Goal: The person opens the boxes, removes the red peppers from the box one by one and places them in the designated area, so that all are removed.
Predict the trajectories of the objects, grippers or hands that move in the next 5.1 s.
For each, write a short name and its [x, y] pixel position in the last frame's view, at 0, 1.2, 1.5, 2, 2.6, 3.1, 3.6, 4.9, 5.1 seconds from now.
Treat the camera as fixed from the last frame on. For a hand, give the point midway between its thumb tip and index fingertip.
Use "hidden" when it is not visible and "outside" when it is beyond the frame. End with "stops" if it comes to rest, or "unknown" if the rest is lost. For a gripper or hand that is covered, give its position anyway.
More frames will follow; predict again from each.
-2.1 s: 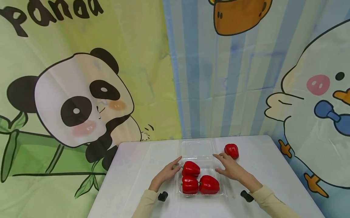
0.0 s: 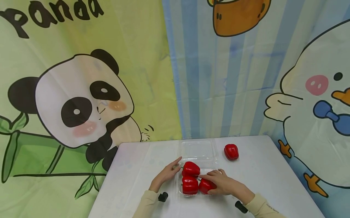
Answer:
red bell pepper: [208, 185] [209, 185] [209, 185] [210, 181] [211, 179] [213, 176] [214, 174] [224, 172] [225, 171]
right hand: [203, 188] [204, 186] [205, 186] [205, 183] [207, 181] [208, 178] [210, 177] [221, 173] [221, 173]

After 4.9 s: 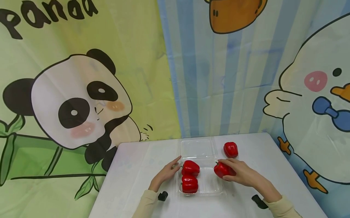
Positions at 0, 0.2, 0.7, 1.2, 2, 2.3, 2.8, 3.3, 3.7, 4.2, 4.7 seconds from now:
red bell pepper: [224, 170] [224, 169] [228, 168] [232, 166] [240, 165] [243, 165] [245, 165] [247, 164] [249, 164] [250, 160] [249, 157]
right hand: [220, 172] [221, 172] [225, 168] [228, 167] [236, 167] [240, 165] [242, 165] [245, 164] [246, 163] [247, 159] [248, 156]

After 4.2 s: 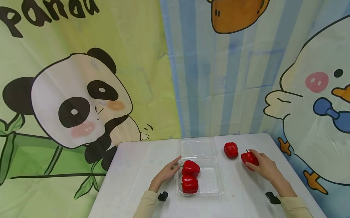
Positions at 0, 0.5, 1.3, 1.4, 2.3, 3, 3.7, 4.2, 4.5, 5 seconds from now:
red bell pepper: [250, 160] [250, 157] [248, 151] stops
right hand: [247, 159] [248, 156] [246, 150] [246, 150] [243, 149] [243, 149] [244, 148] [244, 148] stops

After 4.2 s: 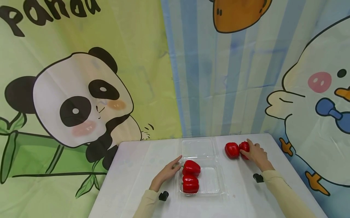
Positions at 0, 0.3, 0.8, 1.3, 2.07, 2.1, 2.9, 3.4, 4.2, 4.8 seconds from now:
right hand: [245, 148] [244, 147] [242, 147] [241, 146] [239, 147] [239, 147] [233, 147] [229, 150] [223, 152] [217, 154]

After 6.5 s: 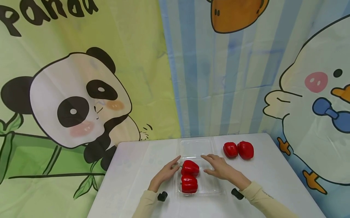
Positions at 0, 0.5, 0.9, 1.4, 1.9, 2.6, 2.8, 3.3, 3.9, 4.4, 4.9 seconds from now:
right hand: [201, 166] [196, 169] [192, 171] [187, 171] [186, 171] [186, 171] [186, 171] [187, 170] [188, 169] stops

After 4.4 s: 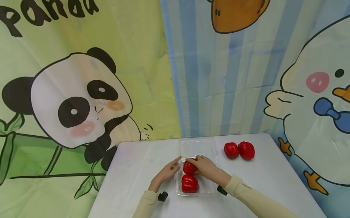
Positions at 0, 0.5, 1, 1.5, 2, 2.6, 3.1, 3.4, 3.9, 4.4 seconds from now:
red bell pepper: [191, 167] [191, 167] [191, 167] [192, 167] [194, 165] [199, 162] [204, 160] [208, 159] [214, 159] [221, 159]
right hand: [190, 169] [189, 168] [189, 170] [189, 170] [190, 168] [196, 164] [201, 161] [205, 161] [212, 160] [219, 160]

